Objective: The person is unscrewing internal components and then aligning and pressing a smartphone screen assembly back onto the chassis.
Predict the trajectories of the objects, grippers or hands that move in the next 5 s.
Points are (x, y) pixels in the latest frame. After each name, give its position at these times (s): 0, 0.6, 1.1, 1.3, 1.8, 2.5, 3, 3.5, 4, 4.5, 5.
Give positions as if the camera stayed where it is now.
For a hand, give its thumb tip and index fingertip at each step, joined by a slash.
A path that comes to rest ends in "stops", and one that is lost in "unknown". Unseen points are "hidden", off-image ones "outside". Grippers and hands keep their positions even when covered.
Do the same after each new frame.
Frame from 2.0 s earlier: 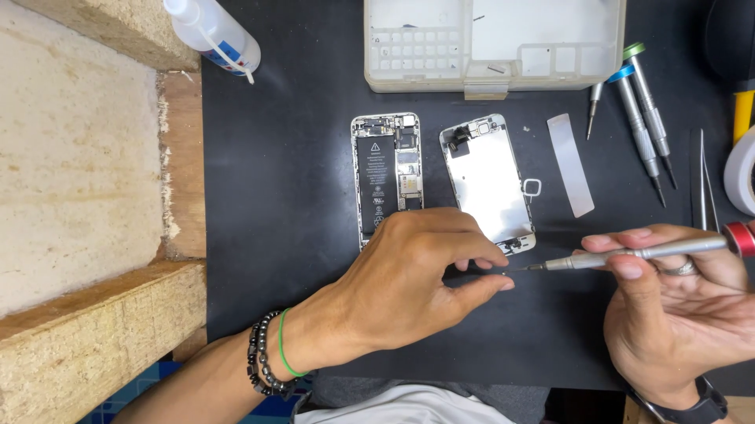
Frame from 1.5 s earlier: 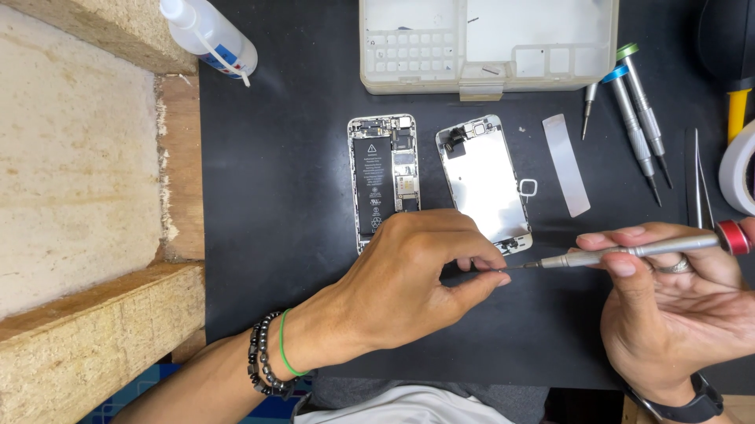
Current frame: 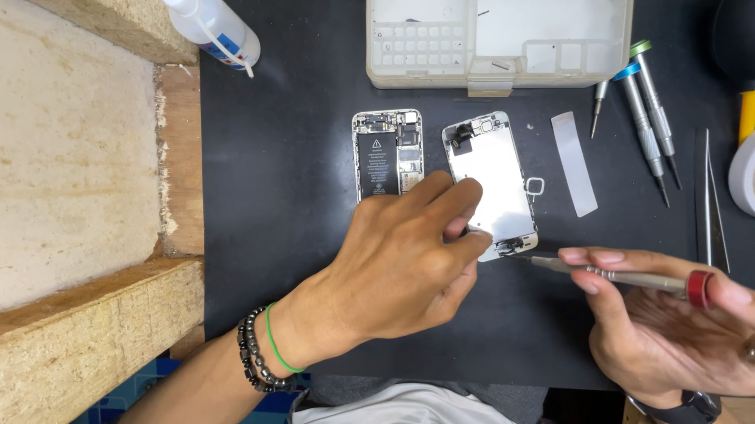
red-capped silver screwdriver: (619, 277) (605, 277) (599, 279) (595, 280) (584, 282) (578, 281) (575, 279) (576, 279) (692, 221) (592, 261) (565, 263)
left hand: (458, 245)/(440, 258) (457, 244)/(438, 260) (460, 249)/(439, 267) (467, 251)/(444, 265) (471, 247)/(447, 263) (477, 244)/(443, 266) (480, 241)/(443, 265) (479, 243)/(446, 263) (480, 248)/(505, 228) (491, 244)/(489, 233) (492, 246)/(478, 235)
right hand: (575, 270)/(706, 271) (675, 284)/(586, 269) (670, 290)/(582, 267) (582, 319)/(585, 256) (564, 284)/(598, 260) (625, 295)/(549, 270) (532, 266)/(571, 279) (541, 277)/(562, 255) (685, 220)/(689, 230) (537, 252)/(535, 226) (537, 255)/(519, 232)

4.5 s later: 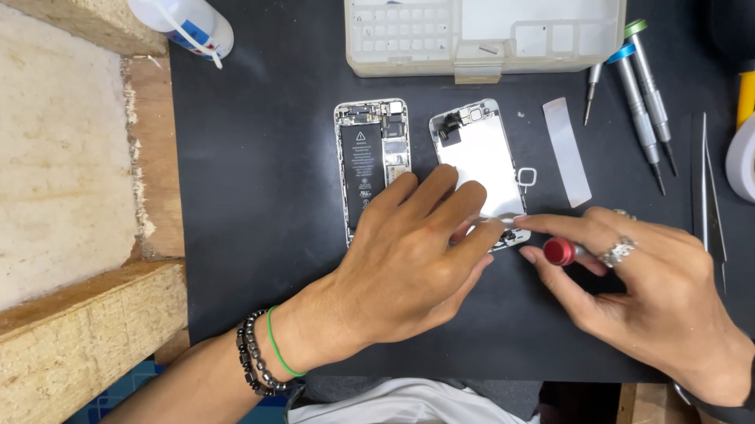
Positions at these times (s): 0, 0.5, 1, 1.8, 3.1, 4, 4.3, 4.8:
red-capped silver screwdriver: (584, 256) (558, 259) (560, 252) (562, 250) (586, 200) (629, 190) (634, 166) (647, 176)
left hand: (480, 239)/(477, 230) (481, 241)/(466, 232) (479, 247)/(463, 231) (481, 248)/(460, 232) (333, 101)/(312, 144) (334, 120)/(352, 98) (335, 117)/(351, 101) (345, 116)/(363, 97)
right hand: (528, 247)/(525, 221) (528, 250)/(509, 226) (523, 249)/(511, 227) (529, 250)/(516, 233) (599, 200)/(588, 176) (626, 171)/(636, 157) (638, 135)/(644, 128) (640, 167)/(660, 147)

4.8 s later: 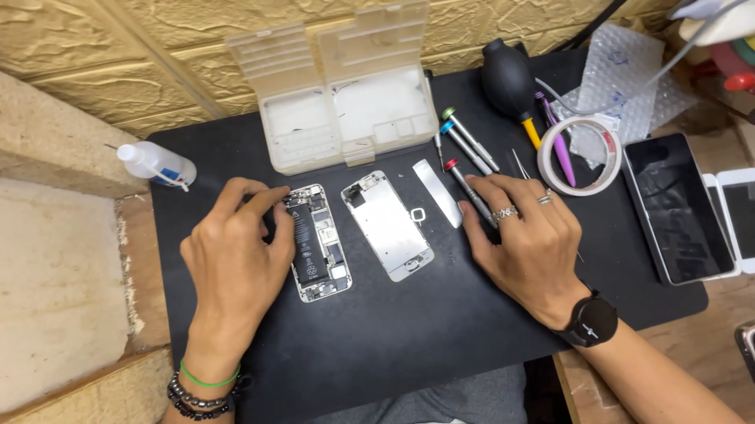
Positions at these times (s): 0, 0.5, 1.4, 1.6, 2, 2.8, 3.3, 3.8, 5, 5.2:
red-capped silver screwdriver: (475, 198) (467, 216) stops
white phone screen assembly: (387, 226) (387, 226) (387, 226) (389, 229) (390, 228) (398, 232) (403, 227) (418, 213) (422, 219) (408, 214)
left hand: (275, 206)/(287, 192) (276, 208)/(289, 192) (277, 213)/(290, 210) (272, 211)/(289, 203) (276, 214)/(285, 204) (260, 223)/(271, 214) (277, 221)/(285, 205) (330, 280)/(290, 215) (313, 229)/(320, 153) (314, 194)/(303, 126)
right hand: (467, 194)/(471, 180) (430, 248)/(443, 216) (372, 194)/(363, 167) (370, 189)/(364, 174) (369, 193)/(361, 174) (385, 191)/(382, 173) (386, 178)/(380, 167) (397, 159)/(392, 147) (401, 167)/(394, 157) (396, 164)/(392, 155)

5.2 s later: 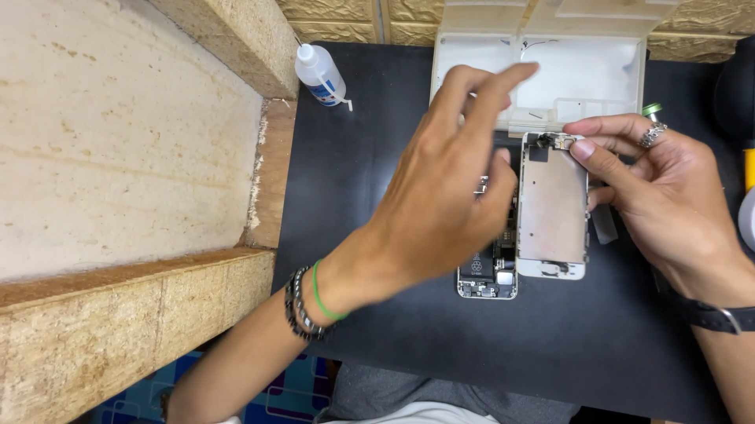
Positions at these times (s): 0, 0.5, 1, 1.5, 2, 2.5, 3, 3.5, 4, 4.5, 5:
white phone screen assembly: (553, 206) (533, 203) (533, 183) (623, 136) (594, 150) (602, 144) (612, 136) (608, 137) (604, 138) (603, 139) (601, 144)
open phone chassis with battery: (488, 239) (488, 239) (488, 239) (488, 239) (488, 239) (490, 235) (489, 229) (488, 225) (491, 222) (499, 223) (503, 219)
left hand: (494, 151)/(530, 68) (523, 199)/(517, 140) (513, 180)/(500, 122) (478, 172)/(479, 148) (494, 273)/(486, 175) (488, 303)/(527, 168) (483, 300)/(525, 210) (475, 289)/(508, 203) (481, 289)/(513, 185) (488, 290)/(525, 167) (491, 285)/(527, 163)
right hand: (574, 146)/(569, 134) (568, 151)/(570, 131) (568, 188)/(555, 150) (653, 133)/(647, 109) (620, 141)/(612, 118) (628, 133)/(619, 112) (640, 125)/(632, 107) (635, 124)/(629, 113) (631, 123)/(623, 113) (631, 125)/(623, 115) (626, 128)/(618, 120)

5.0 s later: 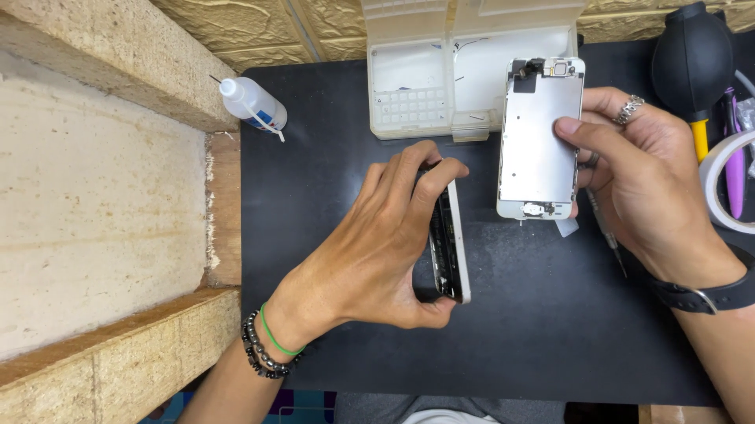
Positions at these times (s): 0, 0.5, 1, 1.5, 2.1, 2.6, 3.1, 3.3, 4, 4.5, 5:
white phone screen assembly: (540, 140) (539, 158) (511, 187) (502, 198) (503, 209) (492, 209) (491, 201) (501, 207) (489, 165) (472, 129) (440, 120)
left hand: (449, 300)/(461, 175) (457, 292)/(454, 157) (462, 291)/(454, 155) (442, 236)/(431, 142) (423, 183)/(436, 157) (416, 186)/(435, 147) (447, 195)/(461, 129) (457, 169)/(489, 118) (428, 155)/(444, 151) (408, 145)/(409, 138) (402, 149)/(398, 143)
right hand: (561, 122)/(554, 115) (552, 149)/(561, 124) (524, 176)/(521, 145) (514, 187)/(512, 161) (510, 196)/(524, 160) (500, 194)/(510, 165) (496, 196)/(507, 163) (499, 195)/(500, 164) (632, 136)/(586, 107) (488, 180)/(481, 165) (469, 217)/(468, 188)

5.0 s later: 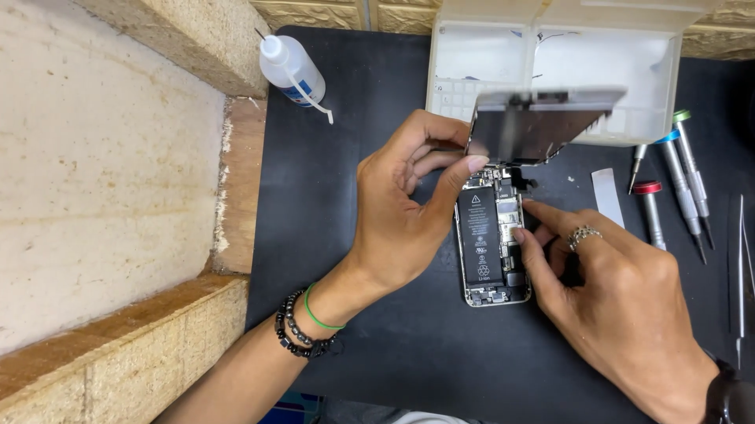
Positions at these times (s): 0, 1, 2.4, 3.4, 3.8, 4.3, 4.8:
white phone screen assembly: (533, 127) (523, 137) (518, 123) (528, 134) stops
left hand: (478, 155)/(471, 147) (460, 157)/(462, 160) (458, 154)/(473, 146) (477, 152)/(495, 148) (477, 154)/(496, 135) stops
right hand: (523, 237)/(527, 204) (519, 181)/(522, 172) (524, 180)/(523, 178) (522, 181)/(529, 178) (524, 181)/(525, 183) (525, 180)/(527, 184) (533, 172)/(537, 179)

